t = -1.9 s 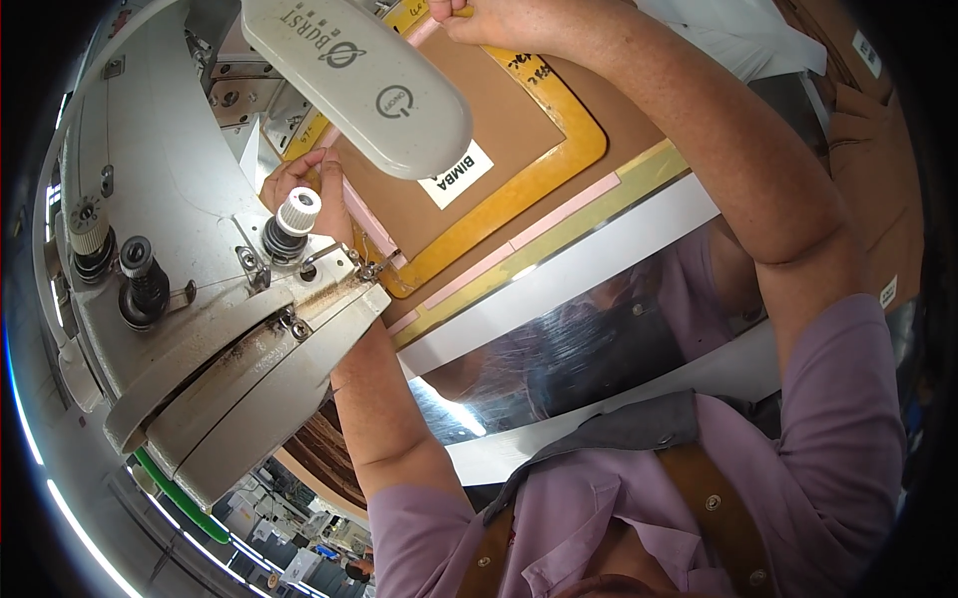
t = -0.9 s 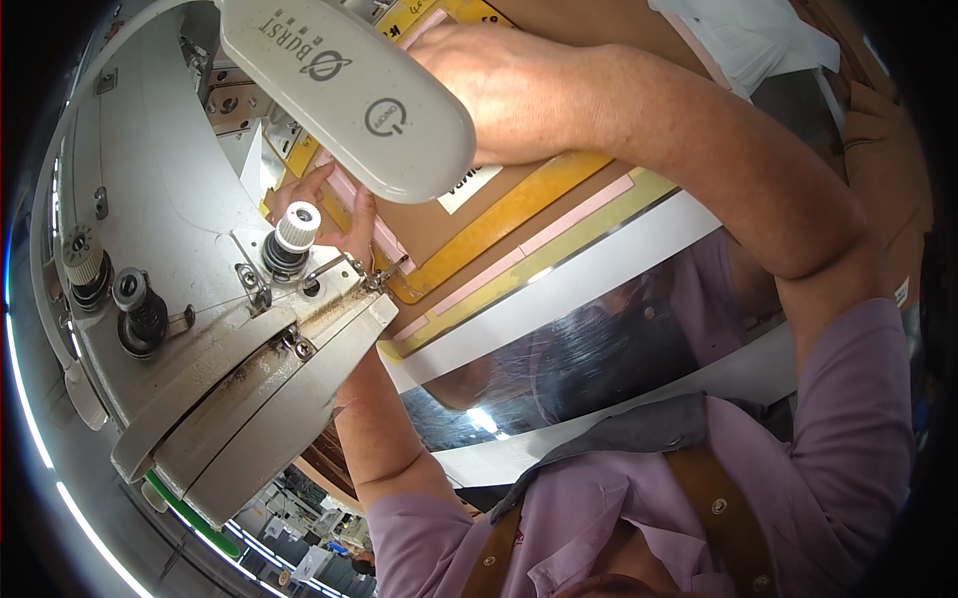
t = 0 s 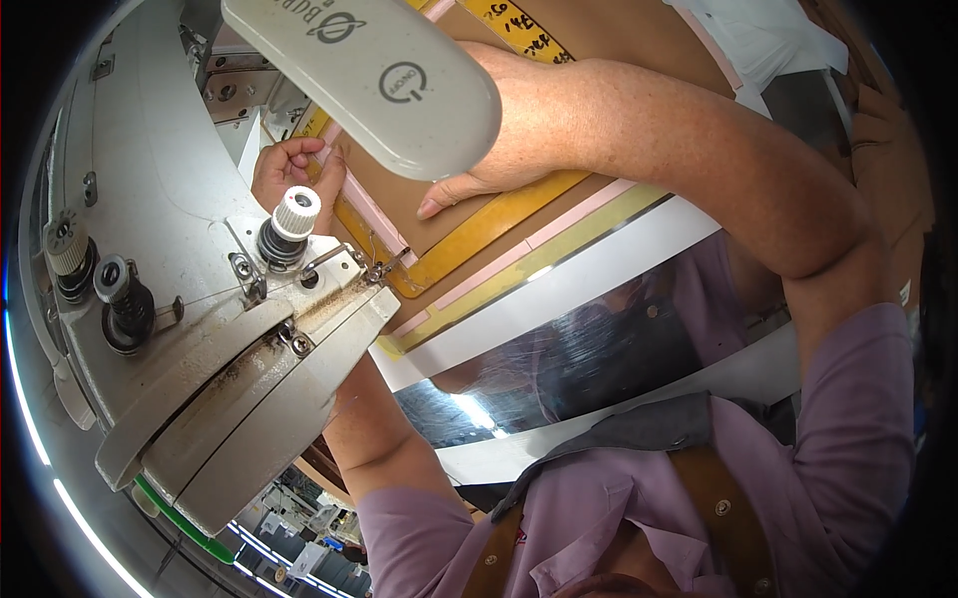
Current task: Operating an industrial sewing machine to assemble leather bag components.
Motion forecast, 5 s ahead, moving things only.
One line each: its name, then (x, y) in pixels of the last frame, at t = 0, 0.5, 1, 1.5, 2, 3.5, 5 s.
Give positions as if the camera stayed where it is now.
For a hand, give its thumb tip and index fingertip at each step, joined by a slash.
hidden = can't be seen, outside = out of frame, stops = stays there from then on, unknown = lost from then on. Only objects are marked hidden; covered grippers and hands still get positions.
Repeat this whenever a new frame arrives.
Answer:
brown panel with labelled pocket: (486, 135) (486, 131) (482, 128) (483, 133) (491, 134) (486, 136) (530, 204)
left hand: (338, 154)/(318, 146) (341, 151)/(322, 143) (401, 280)/(383, 266) (470, 262)/(432, 235) (490, 263)/(434, 237) (533, 239)/(445, 219) (549, 340)/(492, 309)
right hand: (425, 208)/(392, 136) (406, 222)/(372, 157) (407, 208)/(357, 149) (421, 207)/(367, 144) (421, 209)/(359, 146) (413, 196)/(366, 139) (475, 248)/(440, 207)

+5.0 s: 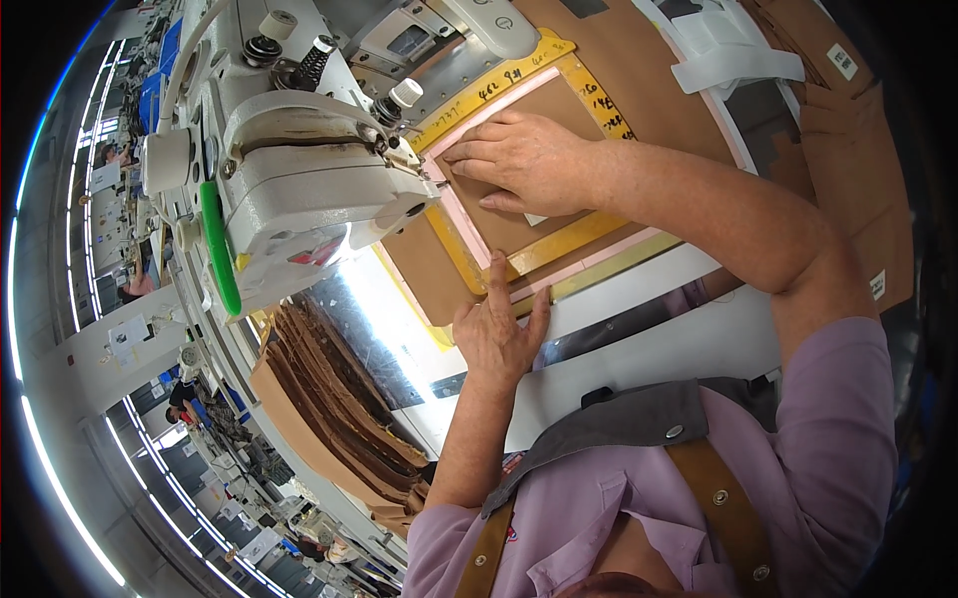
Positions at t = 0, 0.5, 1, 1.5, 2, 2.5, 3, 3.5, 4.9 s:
brown panel with labelled pocket: (536, 172) (546, 188) (551, 187) (545, 185) (543, 188) (536, 188) (528, 186) (520, 188) (506, 194)
left hand: (540, 292)/(495, 252) (552, 317)/(508, 275) (528, 246)/(487, 210) (538, 251)/(506, 190) (527, 248)/(495, 188) (516, 253)/(486, 193) (515, 243)/(468, 184) (511, 237)/(454, 180) (561, 201)/(535, 130)
right hand: (488, 202)/(466, 167) (498, 227)/(472, 187) (512, 233)/(475, 186) (559, 196)/(552, 128) (560, 196)/(554, 130) (562, 201)/(546, 135) (568, 201)/(550, 130) (577, 197)/(556, 126) (640, 287)/(622, 253)

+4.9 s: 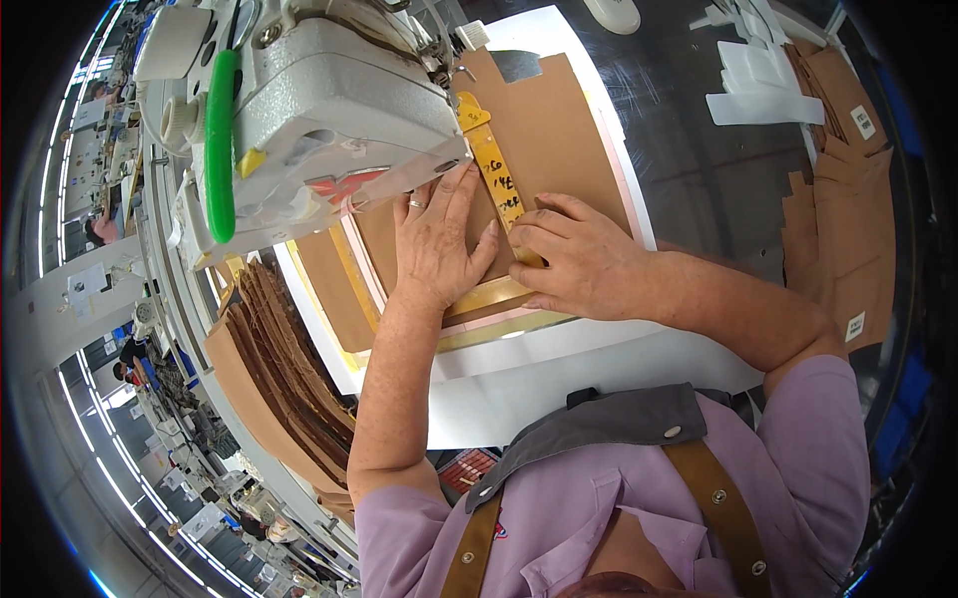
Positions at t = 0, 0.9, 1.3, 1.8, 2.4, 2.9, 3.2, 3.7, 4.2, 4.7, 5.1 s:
brown panel with labelled pocket: (434, 221) (427, 206) (419, 185) (418, 172) (421, 151) (392, 159) (387, 155) (387, 155) (462, 99) (578, 245) (611, 306)
left hand: (486, 225)/(472, 165) (478, 222)/(465, 174) (475, 247)/(477, 203) (478, 235)/(461, 190) (463, 283)/(422, 243) (449, 297)/(405, 268) (432, 294)/(385, 266) (416, 292)/(369, 265) (421, 285)/(380, 255) (465, 295)/(421, 250) (506, 342)/(478, 285)
right hand: (540, 305)/(526, 277) (524, 282)/(507, 256) (507, 257)/(490, 225) (497, 221)/(487, 184) (483, 183)/(470, 149) (478, 200)/(459, 156) (498, 195)/(482, 145) (569, 112)/(584, 66) (582, 112)/(582, 90) (603, 340)/(607, 332) (678, 384)/(690, 384)

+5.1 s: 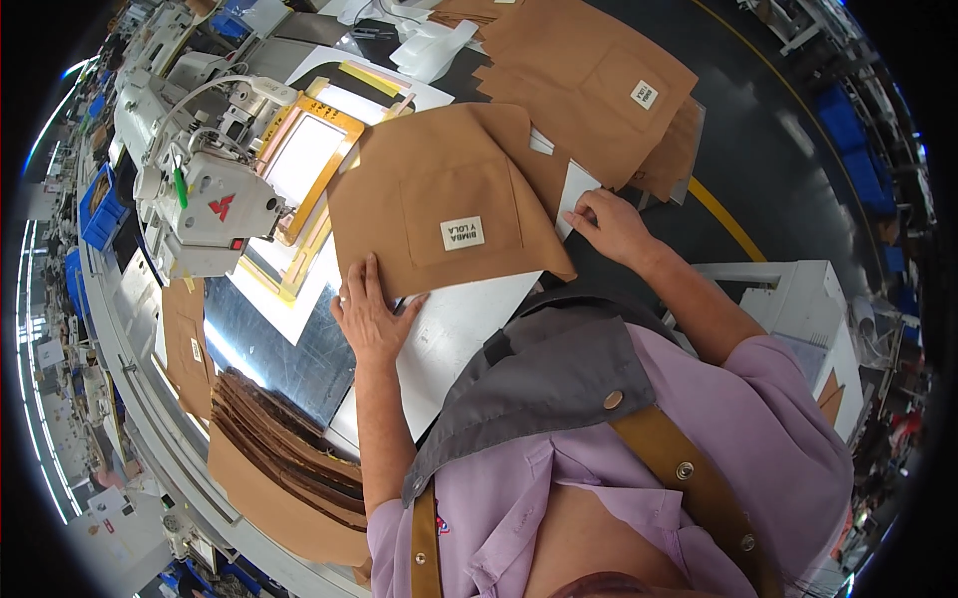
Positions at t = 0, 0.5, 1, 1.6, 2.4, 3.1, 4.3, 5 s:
brown panel with labelled pocket: (452, 197) (433, 248) (483, 153) (583, 87) stops
left hand: (418, 294)/(367, 257) (383, 345)/(361, 315) (444, 295)/(446, 277) (474, 238)/(469, 216) (433, 287)/(417, 273) (341, 255)/(346, 261) (375, 240)/(319, 231) (371, 221)/(318, 217)
right hand: (565, 218)/(582, 218) (545, 234)/(560, 228) (534, 62)/(526, 57) (641, 51)/(640, 44) (441, 71)/(432, 71) (400, 223)/(377, 208) (389, 229)/(365, 187) (380, 204)/(362, 167)

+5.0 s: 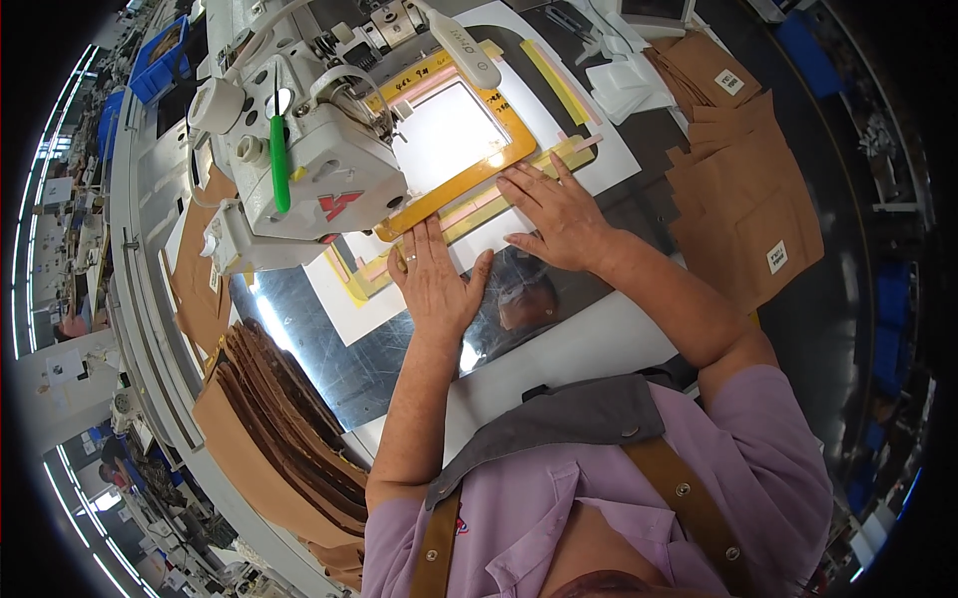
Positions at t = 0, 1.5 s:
left hand: (490, 253)/(428, 214) (457, 232)/(407, 206)
right hand: (508, 238)/(504, 183) (482, 192)/(522, 141)

